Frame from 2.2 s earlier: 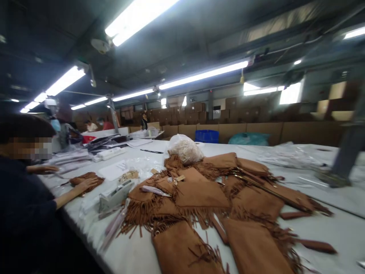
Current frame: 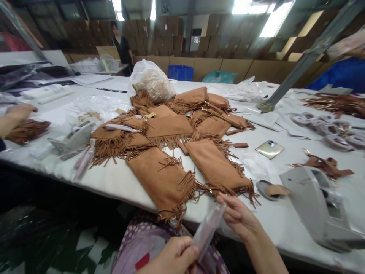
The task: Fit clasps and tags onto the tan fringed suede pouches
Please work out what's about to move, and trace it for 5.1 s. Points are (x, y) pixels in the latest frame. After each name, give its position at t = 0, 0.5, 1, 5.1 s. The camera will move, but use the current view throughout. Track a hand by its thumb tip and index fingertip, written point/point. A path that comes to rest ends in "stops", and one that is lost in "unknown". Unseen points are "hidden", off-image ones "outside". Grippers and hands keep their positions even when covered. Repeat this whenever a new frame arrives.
wrapped strap with metal clasps: (206, 232) (208, 251) (227, 231) (227, 231)
left hand: (196, 239)/(194, 256) (179, 225)/(182, 222) (175, 222)/(172, 215) unknown
right hand: (219, 193)/(221, 200) (208, 229)/(208, 211) (196, 226)/(186, 210) (245, 171)/(244, 180)

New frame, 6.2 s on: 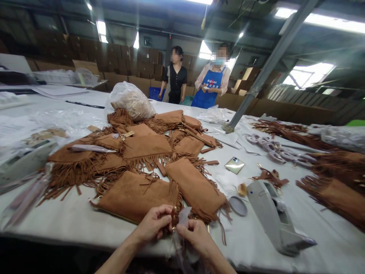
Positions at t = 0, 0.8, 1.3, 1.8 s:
wrapped strap with metal clasps: (181, 253) (180, 257) (183, 261) (181, 258)
small white tissue paper piece: (184, 217) (187, 217) (191, 211) (188, 210)
left hand: (175, 215)/(175, 218) (175, 216)/(174, 220) (176, 222)/(180, 227) (176, 221)/(179, 227)
right hand: (176, 225)/(177, 234) (179, 222)/(182, 232) (191, 207)/(187, 212) (183, 212)/(181, 226)

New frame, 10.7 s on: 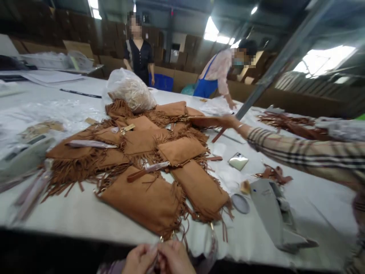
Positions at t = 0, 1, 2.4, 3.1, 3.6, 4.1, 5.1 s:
wrapped strap with metal clasps: (185, 265) (198, 267) hidden hidden (187, 259) (204, 262) (203, 266)
left hand: (161, 237)/(160, 250) (150, 263)/(160, 242) unknown
right hand: (156, 239)/(158, 260) (156, 237)/(158, 251) (327, 241)/(317, 243) (321, 261)/(316, 265) (203, 259)/(203, 271) (159, 245)/(163, 263) (164, 248)/(162, 256)

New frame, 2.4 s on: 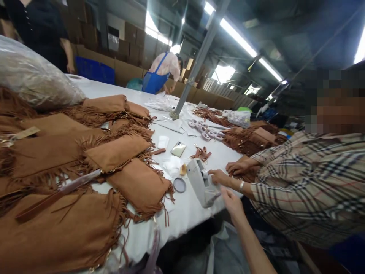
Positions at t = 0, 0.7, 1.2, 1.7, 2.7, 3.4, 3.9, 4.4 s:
tan fringed suede pouch: (57, 232) (57, 232) (57, 232) (57, 232) (57, 232) (65, 229) (64, 238) (62, 247)
wrapped strap with metal clasps: hidden hidden (122, 264) (142, 255) (141, 259) (148, 236) stops
small white tissue paper piece: hidden hidden outside outside (85, 273) hidden hidden hidden
right hand: (221, 186)/(218, 189) (220, 199)/(218, 203) (138, 253)/(141, 264) (84, 273)/outside (93, 271)/outside (77, 269)/(87, 271) unknown

